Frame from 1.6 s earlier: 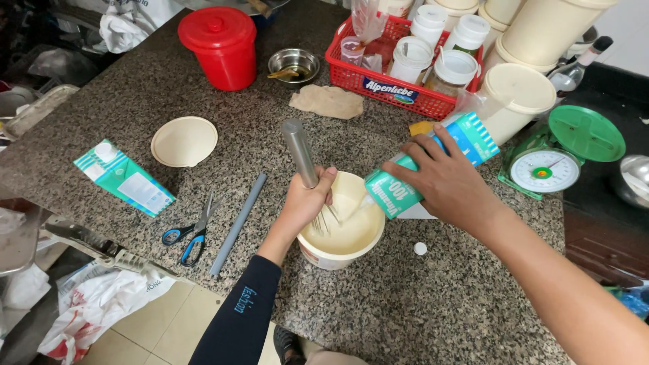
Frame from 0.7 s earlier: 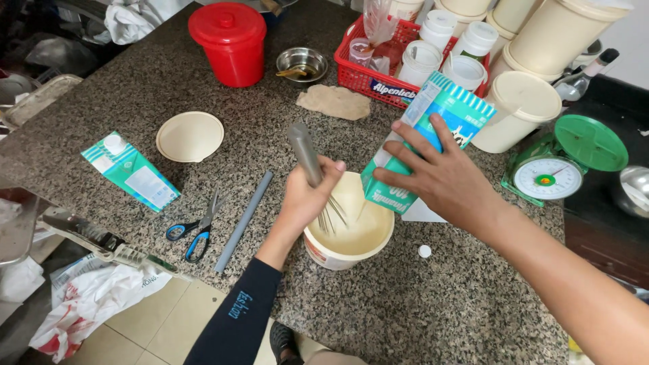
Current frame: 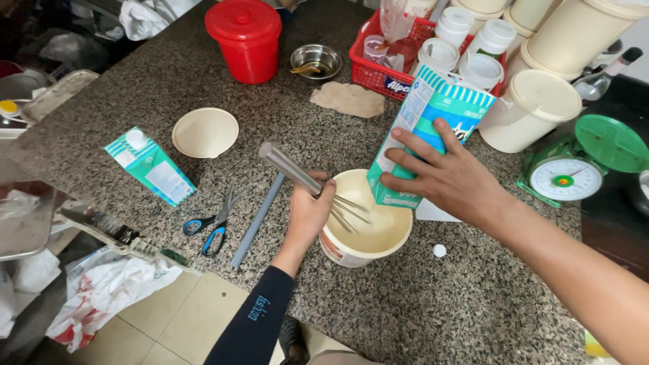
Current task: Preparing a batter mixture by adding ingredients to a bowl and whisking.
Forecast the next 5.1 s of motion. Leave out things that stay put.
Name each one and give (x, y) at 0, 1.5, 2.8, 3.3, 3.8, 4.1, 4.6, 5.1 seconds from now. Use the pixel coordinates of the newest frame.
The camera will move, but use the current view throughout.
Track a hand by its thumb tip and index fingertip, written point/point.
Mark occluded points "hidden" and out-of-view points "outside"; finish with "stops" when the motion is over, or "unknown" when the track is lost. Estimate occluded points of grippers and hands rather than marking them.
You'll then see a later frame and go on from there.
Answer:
teal Vinamilk milk carton: (426, 137) (415, 152) (423, 147) (397, 141) (411, 141) (418, 136) (406, 147) (398, 154)
left hand: (332, 182)/(323, 175) (329, 182)/(324, 178) (341, 215)/(318, 207) (389, 203)/(340, 137) (379, 205)/(359, 163) (314, 203)/(310, 209) (318, 209)/(310, 195) (320, 209)/(312, 194)
right hand: (425, 185)/(386, 178) (421, 190)/(387, 190) (414, 182)/(370, 169) (407, 179)/(385, 139) (401, 154)/(431, 128) (410, 153)/(437, 124) (402, 160)/(424, 141) (387, 170)/(426, 140)

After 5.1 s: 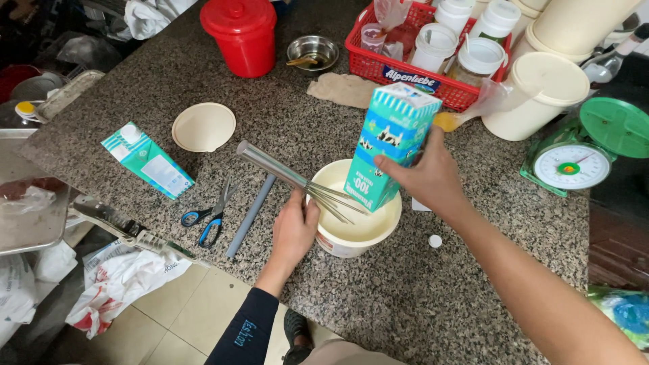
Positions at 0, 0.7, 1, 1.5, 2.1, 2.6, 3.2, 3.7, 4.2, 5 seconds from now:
teal Vinamilk milk carton: (390, 144) (388, 146) (389, 141) (401, 119) (411, 102) (409, 102) (403, 104) (403, 105) (402, 103) (406, 96)
right hand: (378, 161)/(419, 130) (383, 159)/(413, 131) (380, 159)/(410, 127) (398, 129)/(429, 102) (409, 109)/(437, 85) (405, 112)/(434, 80) (397, 117)/(427, 83) (396, 117)/(426, 81) (396, 116)/(426, 81) (400, 110)/(431, 72)

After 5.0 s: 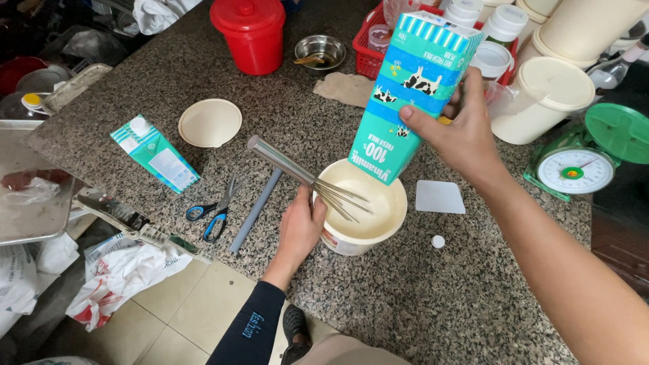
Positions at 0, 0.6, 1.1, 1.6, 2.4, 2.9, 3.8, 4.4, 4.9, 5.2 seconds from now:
teal Vinamilk milk carton: (412, 96) (417, 105) (402, 137) (395, 145) (392, 139) (390, 140) (382, 147) (388, 140) (419, 152) (419, 166)
left hand: (320, 198)/(313, 187) (321, 197)/(313, 187) (320, 197)/(312, 186) (319, 198)/(312, 189) (319, 200)/(311, 195) (318, 200)/(309, 194) (318, 201)/(310, 196) (319, 201)/(310, 194) (316, 200)/(307, 187) (315, 226)/(307, 221)
right hand: (406, 110)/(437, 72) (419, 113)/(442, 96) (398, 149)/(429, 127) (390, 157)/(420, 135) (385, 159)/(417, 125) (389, 152)/(410, 122) (375, 177)/(415, 132) (383, 160)/(413, 123) (437, 144)/(423, 159) (456, 164)/(429, 172)

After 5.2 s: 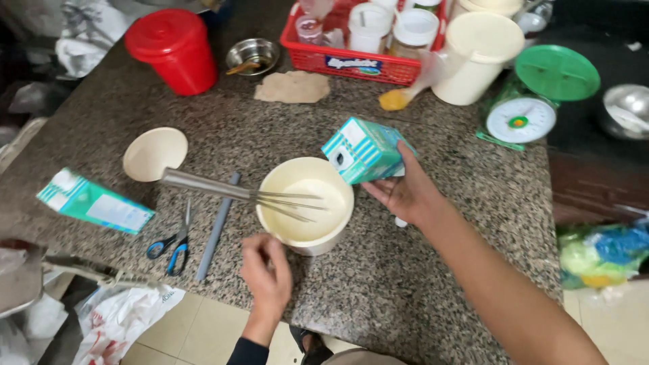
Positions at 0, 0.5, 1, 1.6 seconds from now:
teal Vinamilk milk carton: (367, 151) (518, 194) outside (624, 295)
small white carton cap: (401, 222) (401, 222) (476, 259) (615, 284)
left hand: (271, 237)/(263, 234) (412, 235)/(408, 212) (483, 265)/(481, 246) (632, 294)/(622, 268)
right hand: (400, 142)/(379, 154) (563, 198)/(522, 208) outside outside/(632, 289)

